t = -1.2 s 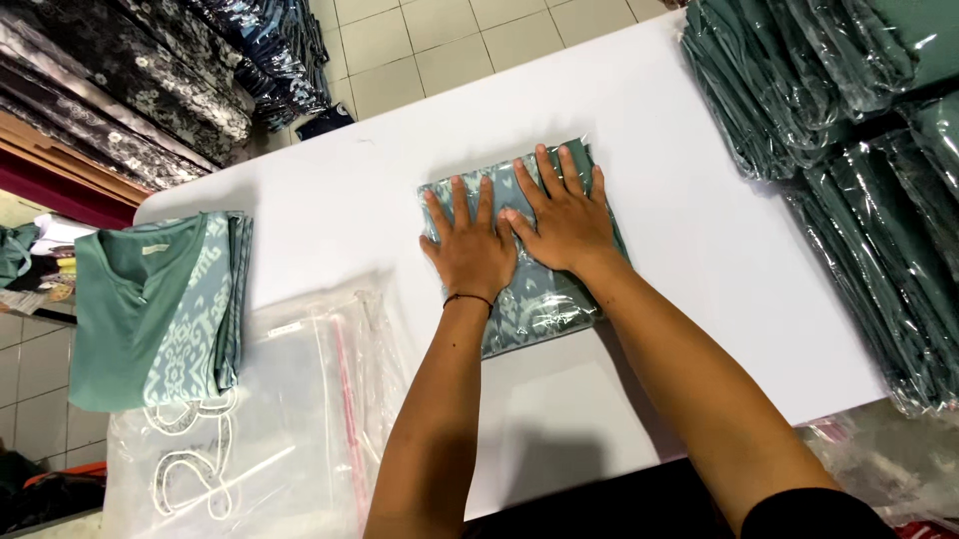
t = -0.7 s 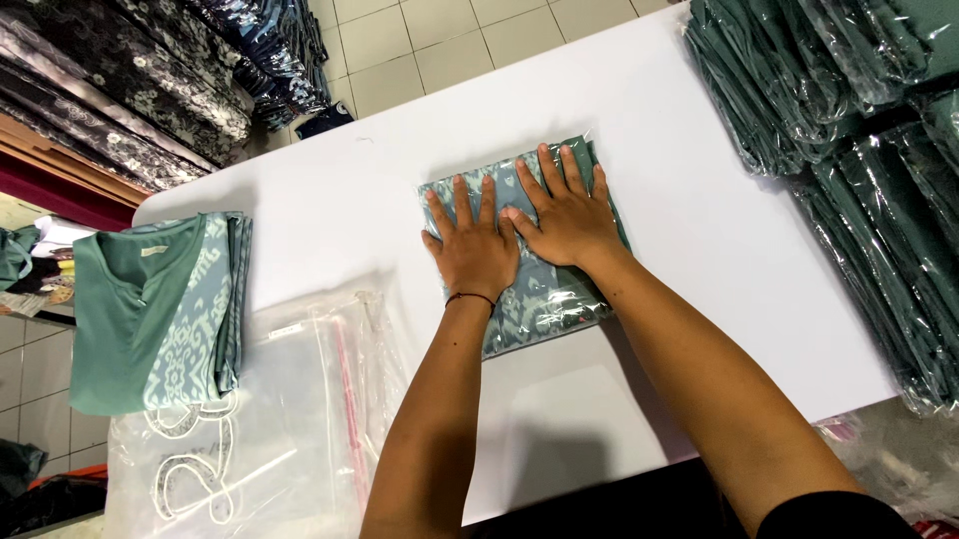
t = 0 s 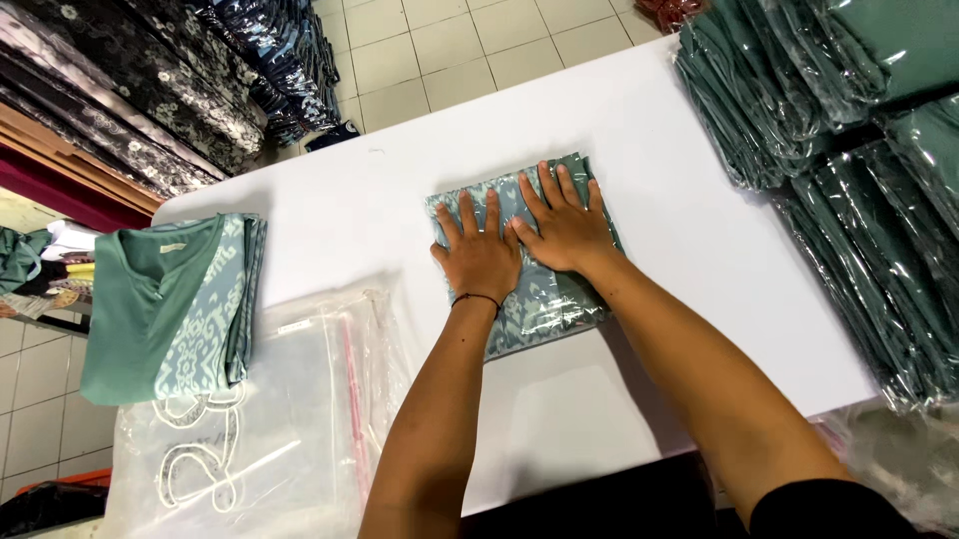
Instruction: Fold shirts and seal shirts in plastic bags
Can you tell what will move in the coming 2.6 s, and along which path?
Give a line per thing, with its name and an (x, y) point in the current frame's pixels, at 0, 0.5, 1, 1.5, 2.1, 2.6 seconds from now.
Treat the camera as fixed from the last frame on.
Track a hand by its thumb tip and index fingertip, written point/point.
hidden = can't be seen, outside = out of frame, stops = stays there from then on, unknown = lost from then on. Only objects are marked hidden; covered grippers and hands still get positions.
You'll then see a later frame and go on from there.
green patterned shirt in a clear plastic bag: (529, 255) (534, 257) (497, 236) (532, 293) (516, 263) (516, 263)
left hand: (508, 225)/(491, 200) (497, 228)/(471, 202) (376, 254)/(376, 236) (476, 227)/(460, 217) (496, 259)/(486, 221) (499, 238)/(492, 201)
right hand: (513, 222)/(522, 182) (525, 362)/(514, 326) (589, 238)/(578, 252) (624, 331)/(610, 339) (488, 241)/(500, 195) (494, 220)/(500, 173)

